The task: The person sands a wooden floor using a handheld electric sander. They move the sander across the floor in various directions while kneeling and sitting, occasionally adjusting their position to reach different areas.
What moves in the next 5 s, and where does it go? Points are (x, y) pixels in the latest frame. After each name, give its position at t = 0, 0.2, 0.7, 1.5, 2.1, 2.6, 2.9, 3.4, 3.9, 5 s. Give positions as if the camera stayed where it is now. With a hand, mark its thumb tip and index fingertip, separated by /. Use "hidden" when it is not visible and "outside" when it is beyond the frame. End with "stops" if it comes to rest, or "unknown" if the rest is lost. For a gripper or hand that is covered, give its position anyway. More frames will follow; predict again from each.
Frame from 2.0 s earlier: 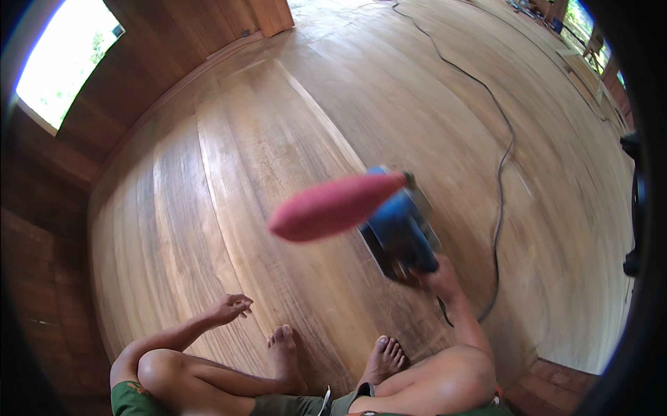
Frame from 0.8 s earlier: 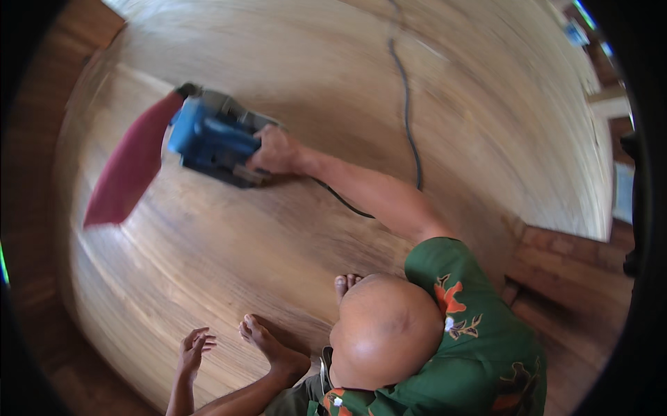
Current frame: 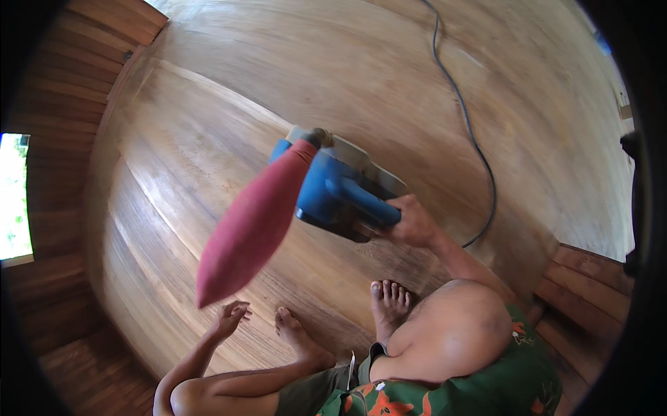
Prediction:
blue belt sander with pink dust bag: (336, 187) (327, 173) (428, 215) (316, 147) (227, 131) (227, 158) (316, 195) (387, 230) (249, 163) (337, 208)
left hand: (246, 309)/(248, 304) (240, 299)/(243, 296) (258, 287)/(261, 284) (249, 324)/(250, 319) (254, 362)/(260, 359) (252, 325)/(254, 317) (228, 270)/(227, 263) (239, 248)/(238, 240) (235, 313)/(228, 295) (242, 332)/(240, 327)
right hand: (380, 233)/(386, 221) (368, 219)/(373, 205) (460, 266)/(469, 258) (361, 185)/(371, 183) (245, 144)/(253, 146) (267, 177)/(277, 175) (360, 242)/(369, 235) (413, 276)/(423, 269) (285, 187)/(294, 184) (372, 250)/(376, 241)

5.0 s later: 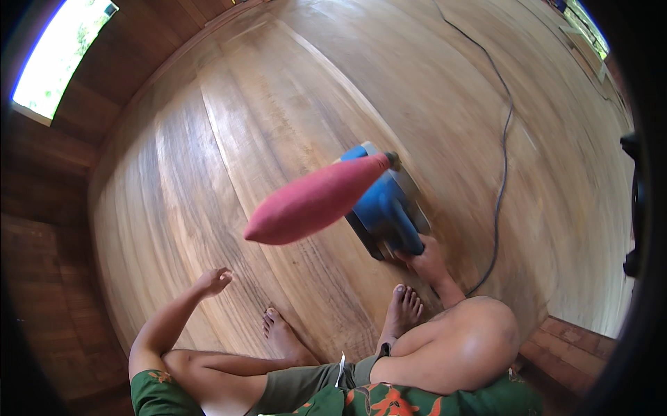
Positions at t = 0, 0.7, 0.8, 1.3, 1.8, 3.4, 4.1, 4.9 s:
blue belt sander with pink dust bag: (384, 206) (284, 93) (287, 94) (300, 93) (301, 98) (225, 38) (222, 36) (251, 44)
left hand: (231, 278)/(229, 273) (233, 355)/(228, 350) (236, 354)/(232, 349) (189, 206)/(190, 208) (198, 121)/(195, 120) (191, 139)/(178, 156) (191, 139)/(178, 154) unknown
right hand: (395, 251)/(399, 247) (290, 113)/(295, 113) (294, 114)/(300, 113) (316, 129)/(329, 127) (316, 136)/(327, 136) (228, 38)/(232, 37) (225, 39)/(229, 39) (257, 56)/(261, 54)

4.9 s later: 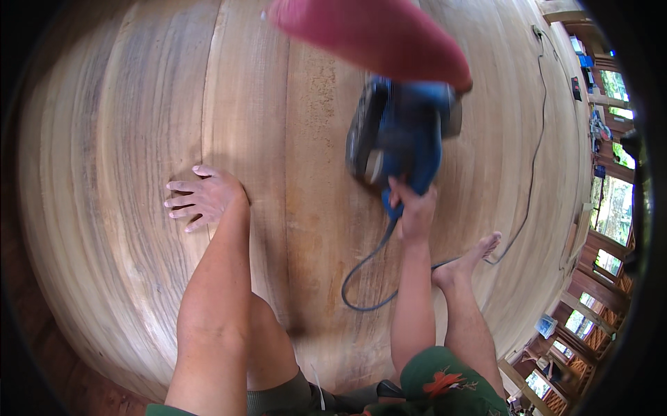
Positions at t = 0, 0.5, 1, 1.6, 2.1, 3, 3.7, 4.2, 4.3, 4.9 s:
blue belt sander with pink dust bag: (404, 127) (382, 15) outside outside outside outside outside outside stops
right hand: (392, 178)/(399, 181) (386, 9)/(391, 15) (384, 3)/(390, 8) outside outside outside outside outside outside outside

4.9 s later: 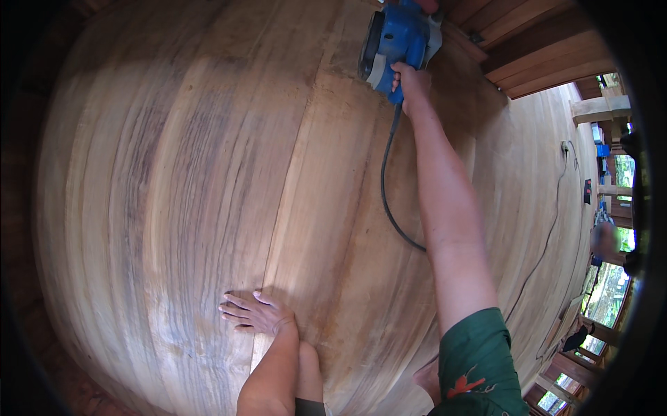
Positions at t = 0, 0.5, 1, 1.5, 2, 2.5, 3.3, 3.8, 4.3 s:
blue belt sander with pink dust bag: (400, 46) (400, 59) (392, 87) (386, 113) (384, 162) (382, 222) (362, 288) (353, 322) (335, 353)
right hand: (392, 65)/(395, 70) (393, 83)/(396, 89) (386, 111)/(390, 117) (377, 136)/(381, 140) (374, 178)/(377, 182) (368, 239)/(371, 243) (347, 307)/(351, 313) (335, 345)/(340, 346) (316, 377)/(320, 378)

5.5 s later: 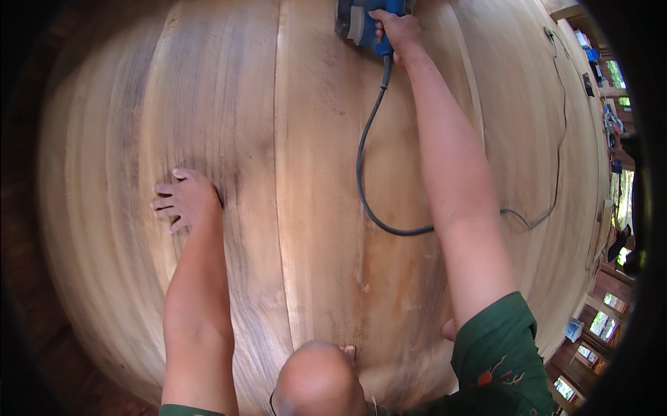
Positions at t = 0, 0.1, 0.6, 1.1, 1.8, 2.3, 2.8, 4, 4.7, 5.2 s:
blue belt sander with pink dust bag: (373, 17) (370, 6) outside (350, 7) (374, 72) (378, 191) (375, 222) (375, 125) (363, 264) (371, 265)
right hand: (369, 13)/(375, 22) (366, 4)/(371, 12) outside (344, 12)/(351, 24) (358, 104)/(364, 113) (360, 241)/(366, 240) (359, 274)/(364, 274) (359, 167)/(362, 163) (347, 326)/(356, 322) (351, 330)/(358, 324)

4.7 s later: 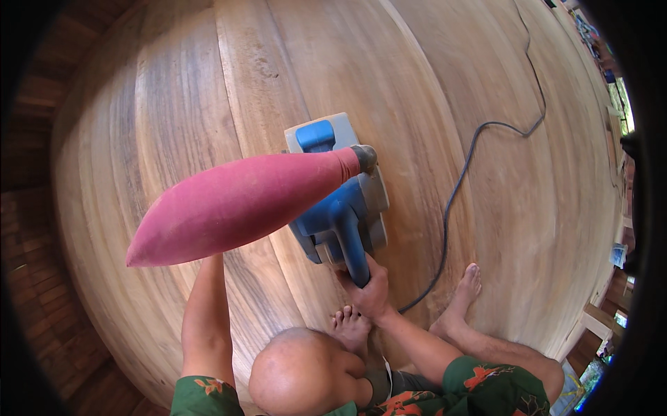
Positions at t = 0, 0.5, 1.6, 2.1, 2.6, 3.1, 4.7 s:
blue belt sander with pink dust bag: (336, 200) (346, 200) (304, 68) (362, 182) (284, 44) (325, 106) (355, 193)
right hand: (338, 270)/(348, 265) (343, 274)/(351, 267) (308, 109)/(316, 114) (359, 242)/(369, 244) (286, 73)/(297, 78) (335, 163)/(342, 164) (356, 260)/(361, 256)

